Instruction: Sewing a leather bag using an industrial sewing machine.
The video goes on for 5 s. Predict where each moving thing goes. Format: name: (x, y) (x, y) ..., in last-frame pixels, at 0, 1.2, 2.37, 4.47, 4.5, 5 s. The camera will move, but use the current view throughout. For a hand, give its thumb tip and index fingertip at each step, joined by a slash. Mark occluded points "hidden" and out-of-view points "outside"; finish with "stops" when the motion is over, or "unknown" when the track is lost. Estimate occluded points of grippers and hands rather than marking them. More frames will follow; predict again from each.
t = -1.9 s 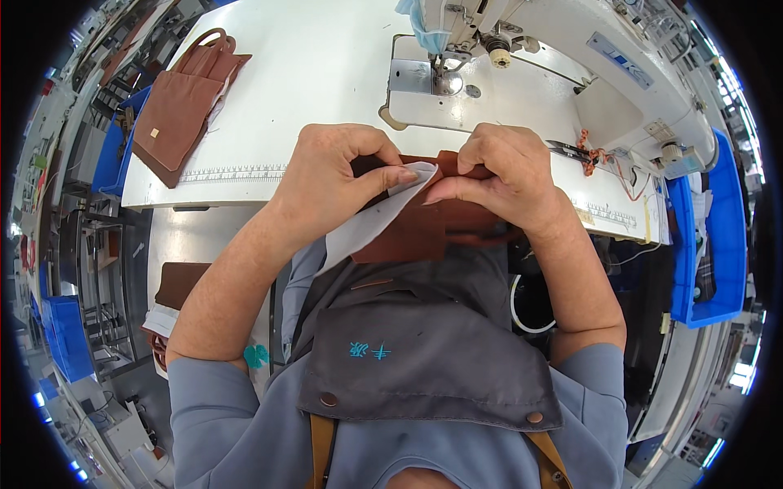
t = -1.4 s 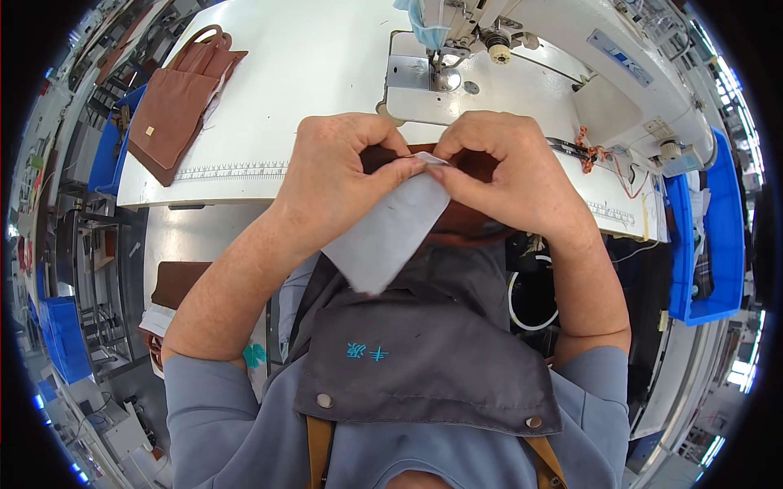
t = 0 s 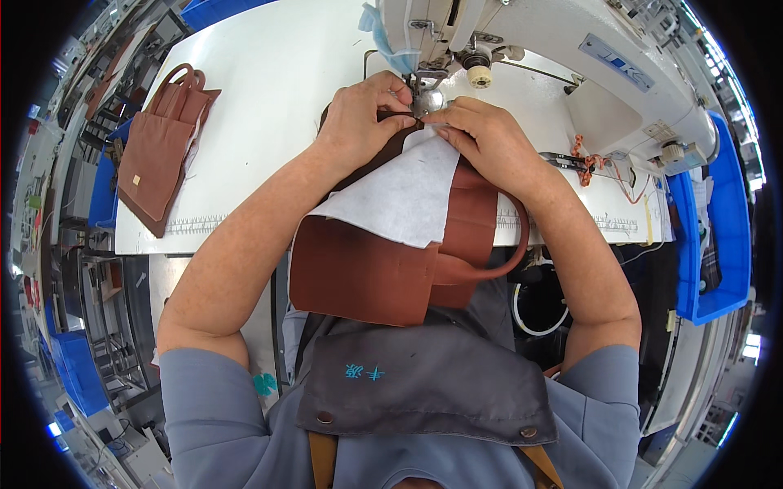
brown leather bag panel with handle and white lining: (398, 226) (405, 209) (333, 128) (334, 103) stops
left hand: (412, 126)/(400, 101) (400, 101)/(394, 97) (395, 137)/(395, 95) (400, 108)/(402, 107) stops
right hand: (442, 135)/(432, 121) (440, 119)/(440, 113) (418, 150)/(422, 125) (444, 104)/(449, 100) (449, 97)/(453, 97) (481, 60)/(457, 82)

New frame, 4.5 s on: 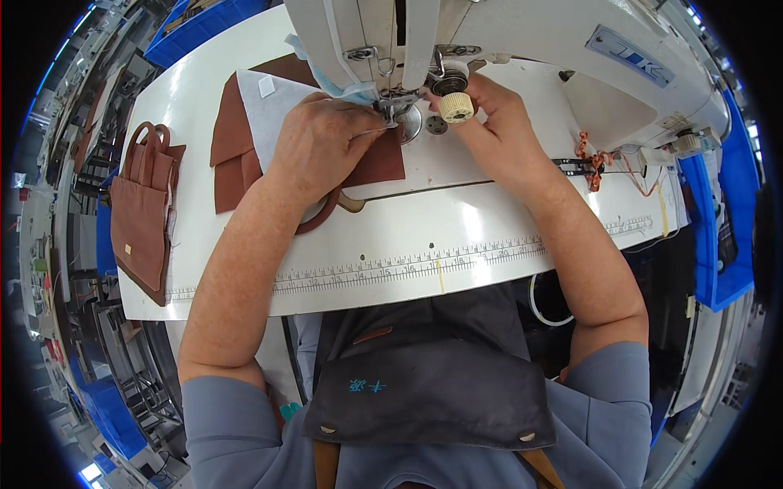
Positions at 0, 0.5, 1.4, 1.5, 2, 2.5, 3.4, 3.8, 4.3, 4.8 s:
brown leather bag panel with handle and white lining: (300, 137) (301, 134) (306, 292) (290, 271) (315, 237) (299, 240) (320, 314) (353, 328) (355, 366) (348, 344)
left hand: (374, 128)/(376, 126) (374, 130)/(376, 124) (331, 205)/(323, 193) (269, 191)/(261, 190) (219, 242)/(219, 245) (421, 315)/(418, 272) (362, 256)/(341, 227) (331, 274)/(315, 267) (314, 323)/(295, 335) (315, 286)/(299, 281)
right hand: (425, 112)/(431, 106) (456, 60)/(434, 89) (427, 100)/(428, 124) (416, 128)/(428, 136) (399, 163)/(363, 175) (372, 172)/(379, 146) (356, 253)/(360, 232) (378, 280)/(386, 268) (384, 327)/(404, 322) (363, 294)/(387, 285)

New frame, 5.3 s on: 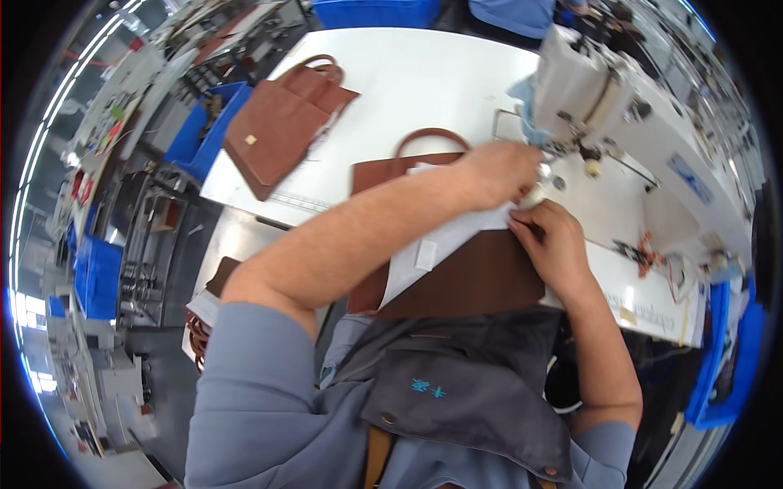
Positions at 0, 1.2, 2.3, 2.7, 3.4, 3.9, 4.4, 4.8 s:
brown leather bag panel with handle and white lining: (440, 242) (450, 218) (460, 203) (457, 187) (460, 183) (458, 175) (462, 160) (461, 158)
left hand: (518, 197)/(515, 192) (495, 185)/(500, 179) (505, 178)/(515, 169) (510, 159)/(514, 153) (517, 157)/(516, 152) (512, 151)/(509, 147) (513, 140)/(516, 127) (511, 140)/(517, 124)
right hand: (514, 227)/(518, 216) (517, 238)/(522, 218) (521, 231)/(525, 209) (520, 216)/(525, 191) (524, 208)/(529, 186) (522, 205)/(529, 184) (528, 193)/(537, 171) (528, 193)/(537, 171)

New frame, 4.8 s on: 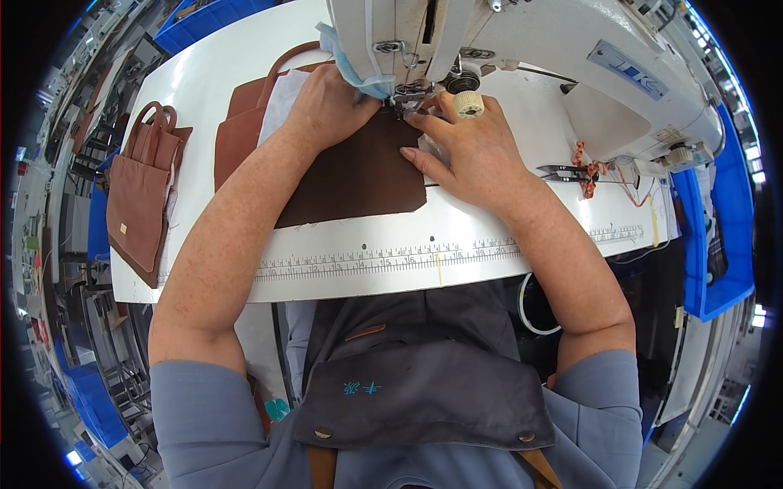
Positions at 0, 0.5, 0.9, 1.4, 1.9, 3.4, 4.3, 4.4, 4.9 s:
brown leather bag panel with handle and white lining: (321, 144) (330, 107) (325, 103) (316, 98) (302, 190) (176, 369) stops
left hand: (375, 95)/(377, 74) (383, 66)/(384, 40) (389, 63)/(396, 39) (370, 64)/(353, 38) (318, 164)/(279, 130) (134, 357)/(141, 353) (133, 285)/(125, 276) (136, 224)/(132, 215) (179, 117)/(170, 120)
right hand: (412, 151)/(415, 120) (414, 159)/(408, 139) (407, 164)/(399, 138) (423, 155)/(416, 134) (415, 155)/(407, 135) (470, 194)/(451, 190) (462, 219)/(437, 216) (450, 222)/(424, 224) (299, 224)/(264, 216)

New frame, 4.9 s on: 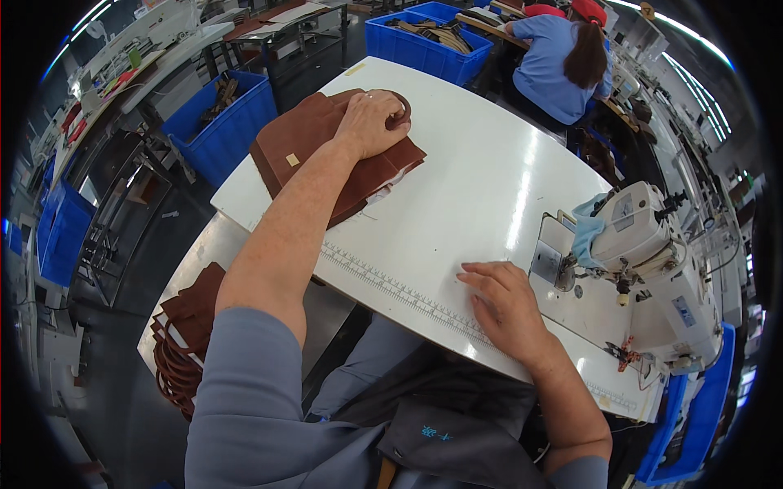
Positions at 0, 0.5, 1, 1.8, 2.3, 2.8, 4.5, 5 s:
brown leather bag panel with handle and white lining: (336, 153) (329, 151) (289, 109) (488, 342) (509, 372) (501, 397) (522, 406) (501, 361)
left hand: (407, 127)/(395, 119) (404, 108)/(391, 119) (244, 30)/(265, 73) (533, 432)/(530, 406) (532, 327)/(532, 316) (526, 370)/(535, 343) (543, 375)/(543, 361) (552, 296)/(545, 286)
right hand: (479, 299)/(465, 277) (408, 163)/(403, 137) (374, 166)/(375, 138) (519, 304)/(531, 274) (555, 318)/(549, 324) (537, 375)/(540, 360) (566, 381)/(572, 386) (563, 314)/(566, 303)

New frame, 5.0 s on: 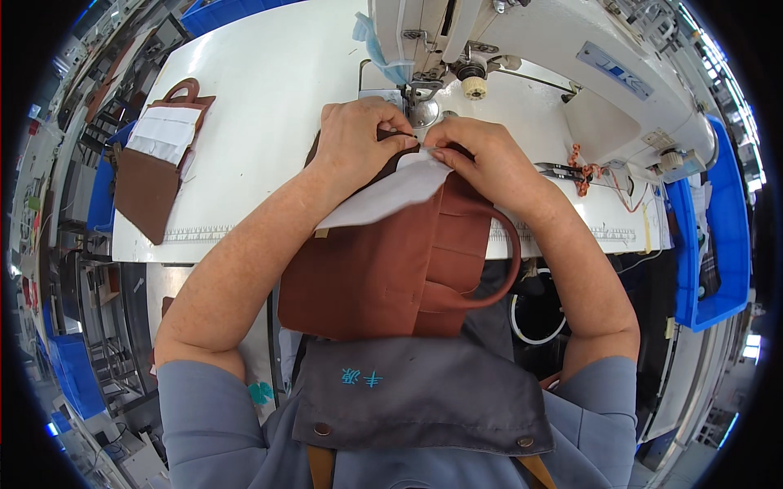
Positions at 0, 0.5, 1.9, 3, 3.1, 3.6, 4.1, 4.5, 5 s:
brown leather bag panel with handle and white lining: (389, 244) (399, 220) (397, 216) (331, 129) (331, 128) (330, 126) (331, 118) (332, 116) (333, 112)
left hand: (414, 141)/(402, 134) (397, 114)/(391, 113) (389, 100)/(382, 103) (389, 146)/(400, 109) (387, 158)/(395, 124) (381, 151)/(401, 121) (394, 121)/(402, 120) (399, 135)/(403, 128) (398, 120)/(399, 118)
right hand: (439, 154)/(434, 139) (445, 139)/(424, 126) (441, 121)/(425, 118) (423, 162)/(429, 139) (422, 163)/(427, 140) (422, 157)/(425, 134) (415, 148)/(416, 123) (424, 141)/(426, 133) (427, 136)/(427, 121)

